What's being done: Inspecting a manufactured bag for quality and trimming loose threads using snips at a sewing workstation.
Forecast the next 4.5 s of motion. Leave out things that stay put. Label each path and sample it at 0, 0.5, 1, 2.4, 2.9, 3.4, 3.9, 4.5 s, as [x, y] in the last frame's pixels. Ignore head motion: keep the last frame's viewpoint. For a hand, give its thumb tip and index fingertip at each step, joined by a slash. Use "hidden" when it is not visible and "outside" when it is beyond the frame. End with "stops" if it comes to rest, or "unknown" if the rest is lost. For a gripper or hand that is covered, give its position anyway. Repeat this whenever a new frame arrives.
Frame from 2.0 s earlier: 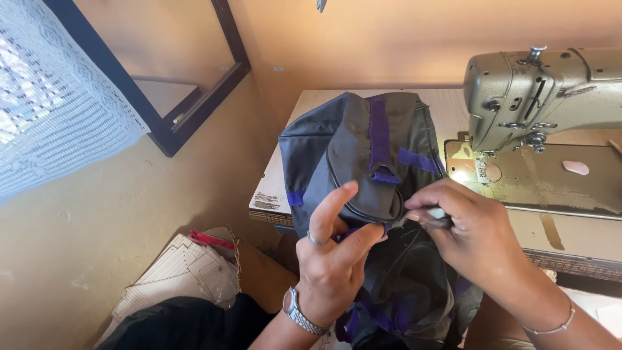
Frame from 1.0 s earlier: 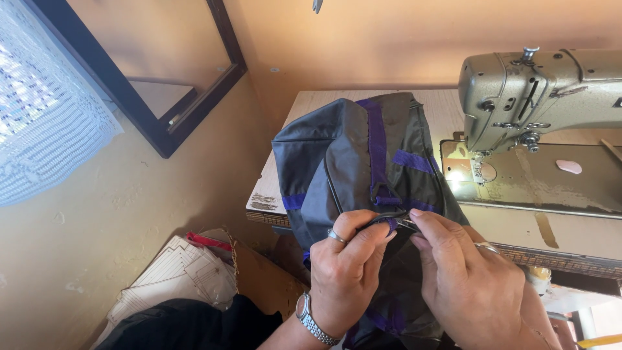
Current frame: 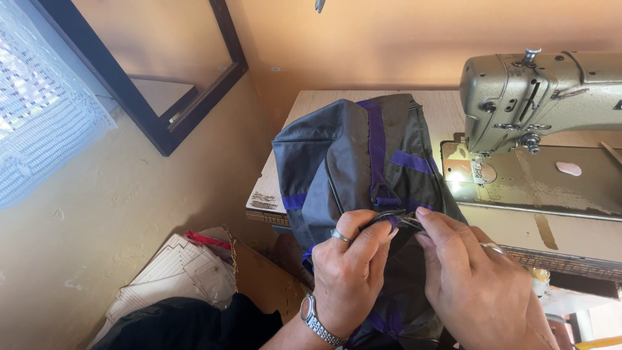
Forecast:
grey bag with purple trim: [365, 199] [365, 199] [365, 200] [369, 205] [373, 223] [362, 236] [360, 215] [345, 233]
metal thread snips: [415, 225] [414, 224] [414, 223] [429, 216] [414, 115] [426, 218] [579, 184] [544, 197]
left hand: [388, 231]/[387, 224] [389, 231]/[389, 226] [390, 233]/[391, 226] [390, 228]/[387, 226] [279, 205]/[296, 188] [318, 162]/[294, 170] [434, 305]/[407, 274] [319, 267]/[328, 266]
right hand: [427, 231]/[429, 215] [424, 227]/[426, 213] [426, 224]/[425, 211] [396, 250]/[413, 187] [401, 120]/[429, 124] [401, 227]/[391, 242] [532, 183]/[511, 195] [502, 203]/[508, 179]

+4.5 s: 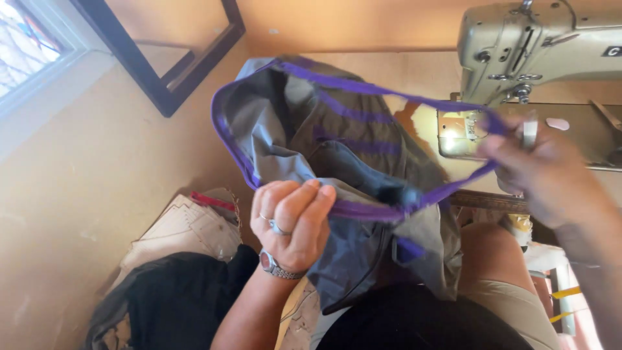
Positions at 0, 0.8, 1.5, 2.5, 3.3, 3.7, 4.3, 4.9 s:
grey bag with purple trim: [345, 170] [378, 157] [361, 164] [353, 160] stops
metal thread snips: [529, 134] [524, 250] [494, 248] [473, 248] [466, 241] [467, 240] [466, 237] [475, 256]
left hand: [322, 190]/[330, 189] [425, 214]/[408, 206] [448, 247]/[444, 244] [440, 247]/[438, 243] [447, 244]/[445, 238] [447, 244]/[446, 238] [446, 242]/[444, 237] [437, 242]/[429, 225]
right hand: [491, 142]/[497, 120] [492, 229]/[497, 222] [470, 218]/[472, 226] [441, 257]/[449, 225] [477, 242]/[473, 228] [475, 240]/[474, 228] [478, 241]/[472, 224] [445, 245]/[454, 240]

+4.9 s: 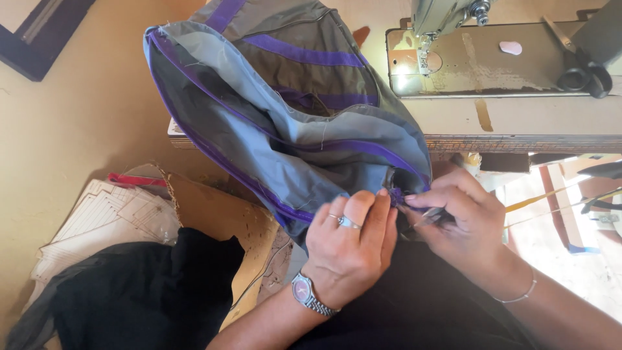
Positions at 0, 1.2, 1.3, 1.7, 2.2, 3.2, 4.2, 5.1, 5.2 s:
grey bag with purple trim: [290, 117] [288, 119] [287, 120] [285, 119] [279, 121] [281, 122] [287, 113] [309, 111] [311, 111]
metal thread snips: [434, 216] [432, 225] [433, 226] [434, 197] [405, 202] [402, 208] [407, 216] [465, 177] [467, 179]
left hand: [394, 211]/[384, 191] [376, 198]/[377, 205] [377, 196]/[378, 205] [381, 198]/[380, 210] [388, 199]/[387, 210] [395, 198]/[390, 209] [391, 187]/[399, 186] [442, 186]/[437, 177] [446, 185]/[442, 175]
right hand: [402, 206]/[412, 200] [398, 202]/[410, 203] [398, 205]/[410, 206] [421, 205]/[419, 184] [412, 193]/[413, 187] [449, 176]/[439, 187] [395, 236]/[408, 205] [468, 184]/[461, 172] [479, 183]/[473, 166]

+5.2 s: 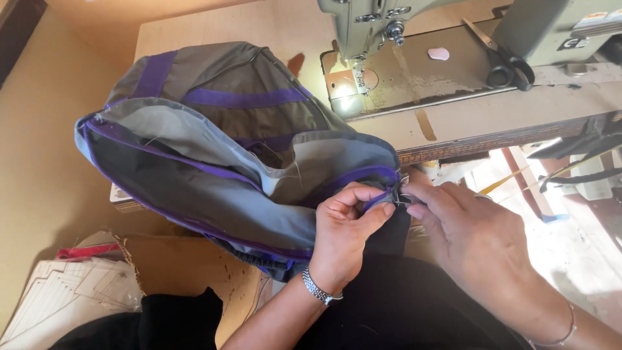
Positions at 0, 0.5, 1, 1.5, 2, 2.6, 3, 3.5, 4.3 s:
metal thread snips: [408, 200] [403, 193] [402, 191] [396, 189] [403, 193] [398, 190] [402, 202] [397, 207] [391, 201]
left hand: [392, 207]/[385, 198] [396, 204]/[389, 194] [395, 207]/[386, 198] [385, 199]/[387, 194] [383, 199]/[385, 194] [387, 204]/[393, 200] [377, 201]/[378, 202] stops
right hand: [419, 203]/[411, 186] [410, 194]/[414, 178] [402, 201]/[409, 182] [408, 190]/[411, 187] [412, 196]/[417, 181] [400, 199]/[413, 182] [408, 205]/[411, 188] [406, 209]/[407, 188] [395, 201]/[411, 193]

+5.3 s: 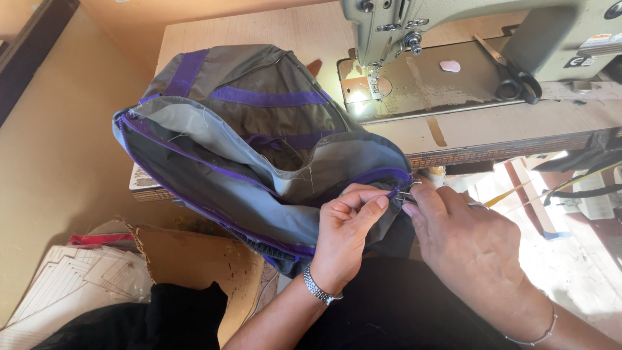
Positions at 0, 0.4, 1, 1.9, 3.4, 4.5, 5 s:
grey bag with purple trim: [264, 156] [270, 156] [252, 158] [261, 161] stops
metal thread snips: [407, 197] [439, 183] [411, 226] [420, 243] [423, 225] [414, 222] [405, 218]
left hand: [386, 199]/[390, 196] [385, 200]/[387, 205] [385, 217]/[378, 232] [400, 236]/[399, 233] [404, 238]/[398, 246] [389, 241]/[396, 236] [392, 242]/[397, 238]
right hand: [411, 201]/[425, 189] [428, 193]/[432, 181] [385, 237]/[396, 226] [416, 227]/[415, 229] [425, 235]/[434, 214] [415, 230]/[425, 213] [419, 222]/[412, 211]

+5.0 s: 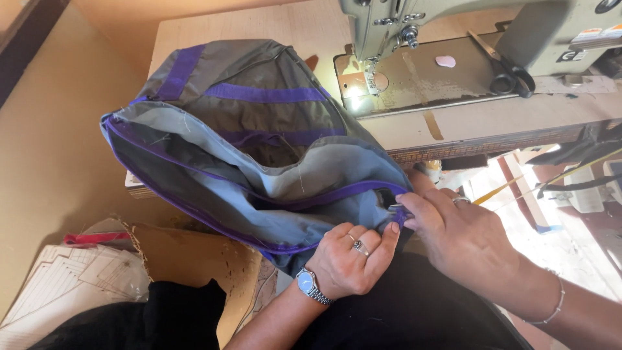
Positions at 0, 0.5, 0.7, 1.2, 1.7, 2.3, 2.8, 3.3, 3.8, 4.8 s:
grey bag with purple trim: [260, 156] [257, 153] [265, 154] [262, 155] [262, 154] [263, 155] [261, 155] [260, 155] [259, 156] [247, 165]
metal thread snips: [401, 208] [415, 211] [415, 215] [415, 224] [414, 233] [420, 230] [410, 232] [425, 228] [413, 251] [416, 265]
left hand: [388, 231]/[393, 227] [388, 230]/[392, 226] [401, 257]/[402, 251] [395, 242]/[395, 221] [387, 228]/[380, 227] [383, 230]/[384, 238] [376, 224]/[375, 229] [385, 230]/[387, 229] [387, 232]/[386, 231] [380, 269]/[381, 250]
right hand: [415, 212]/[408, 201] [417, 222]/[421, 190] [513, 156]/[513, 133] [404, 242]/[411, 245] [397, 234]/[398, 232] [400, 230]/[398, 231] [399, 233]/[396, 222] [401, 230]/[401, 229] [421, 261]/[401, 269] [413, 249]/[409, 276]

